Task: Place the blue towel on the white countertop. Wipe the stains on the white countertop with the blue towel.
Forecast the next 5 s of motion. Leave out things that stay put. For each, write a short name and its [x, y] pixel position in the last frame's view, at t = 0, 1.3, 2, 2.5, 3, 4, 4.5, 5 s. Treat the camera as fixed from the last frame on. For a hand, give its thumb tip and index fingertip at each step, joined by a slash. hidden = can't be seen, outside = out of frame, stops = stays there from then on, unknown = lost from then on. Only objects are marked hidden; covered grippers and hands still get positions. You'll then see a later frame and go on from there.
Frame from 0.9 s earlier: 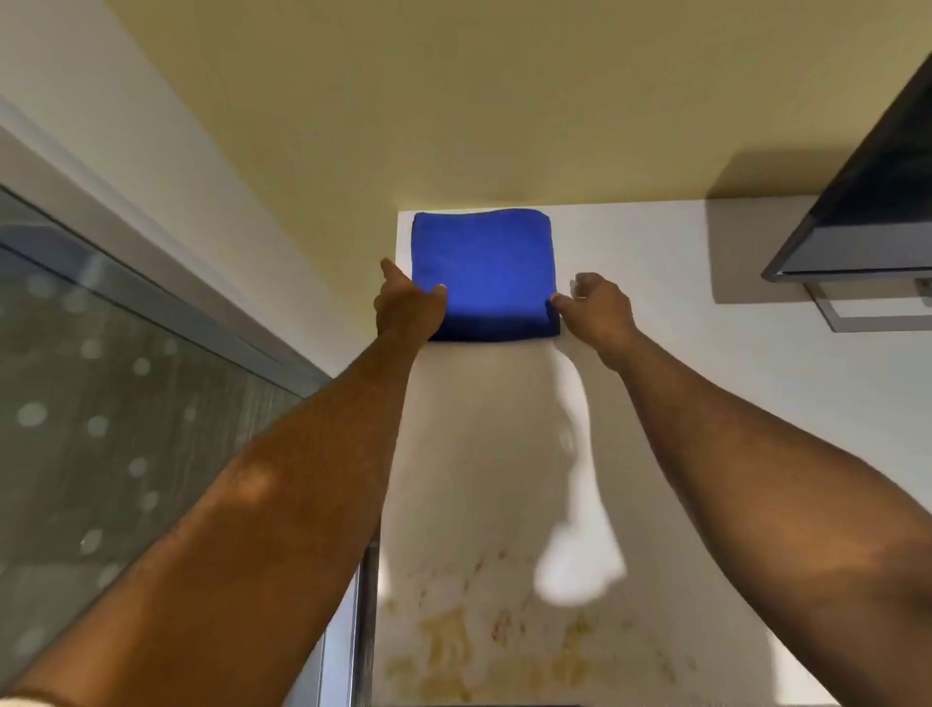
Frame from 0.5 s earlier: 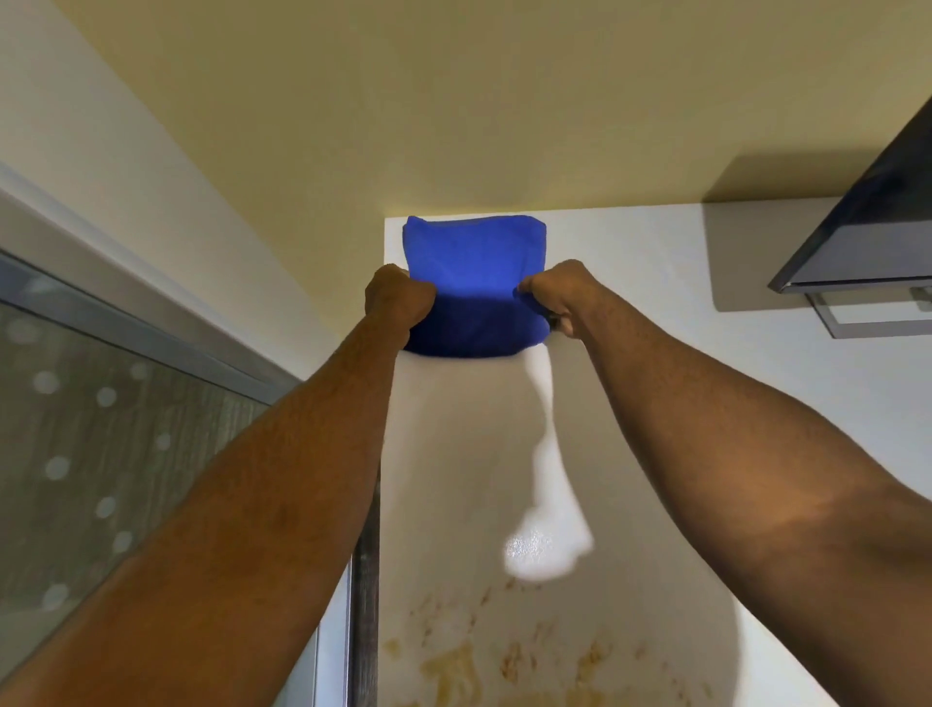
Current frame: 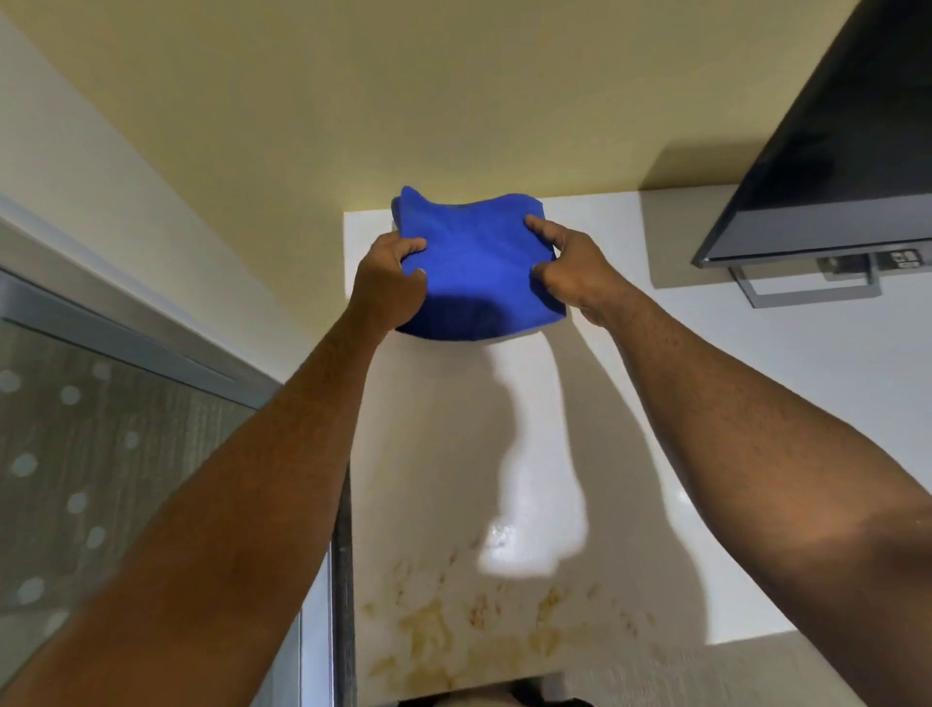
blue towel: [476, 268] [693, 466] [728, 562] [701, 578] [658, 581] [643, 552] [607, 588] [572, 625]
left hand: [421, 278]/[424, 250] [407, 440]/[384, 397] [407, 444]/[385, 396] [405, 439]/[387, 394] [407, 443]/[387, 396] [402, 440]/[387, 395] [389, 434]/[389, 395] [383, 433]/[386, 395]
right hand: [553, 276]/[538, 222] [627, 464]/[631, 415] [673, 534]/[691, 491] [647, 546]/[671, 503] [589, 563]/[606, 515] [578, 520]/[597, 474] unknown

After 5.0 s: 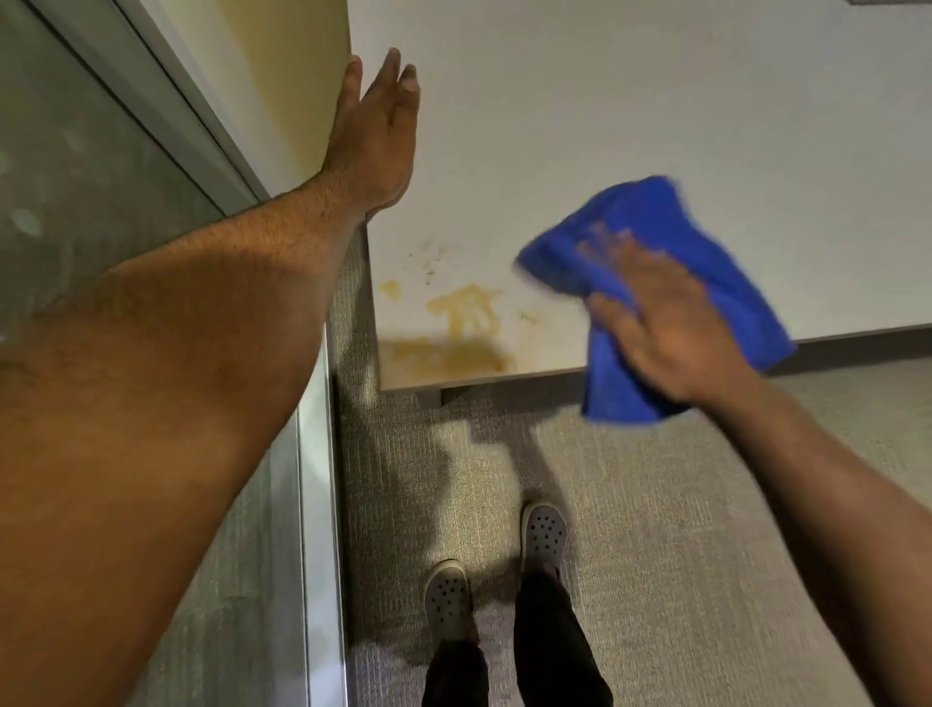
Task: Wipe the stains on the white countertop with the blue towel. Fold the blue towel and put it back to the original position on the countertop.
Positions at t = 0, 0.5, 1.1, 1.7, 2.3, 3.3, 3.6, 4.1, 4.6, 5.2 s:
blue towel: [658, 299] [548, 308] [527, 338] [447, 318] [804, 296] [441, 360] [443, 322] [471, 369] [616, 274] [558, 150]
left hand: [407, 94]/[407, 70] [405, 100]/[406, 62] [402, 100]/[402, 57] [411, 97]/[414, 57] [403, 104]/[397, 75] [415, 109]/[403, 73] [424, 94]/[408, 72] [426, 91]/[422, 70] [432, 103]/[413, 87] [446, 47]/[413, 94]
right hand: [600, 265]/[593, 205] [485, 319]/[463, 260] [474, 356]/[440, 302] [377, 364]/[351, 314] [775, 266]/[815, 229] [387, 418]/[367, 348] [349, 320]/[364, 297] [440, 449]/[412, 426] [553, 214]/[571, 169] [572, 84]/[595, 48]

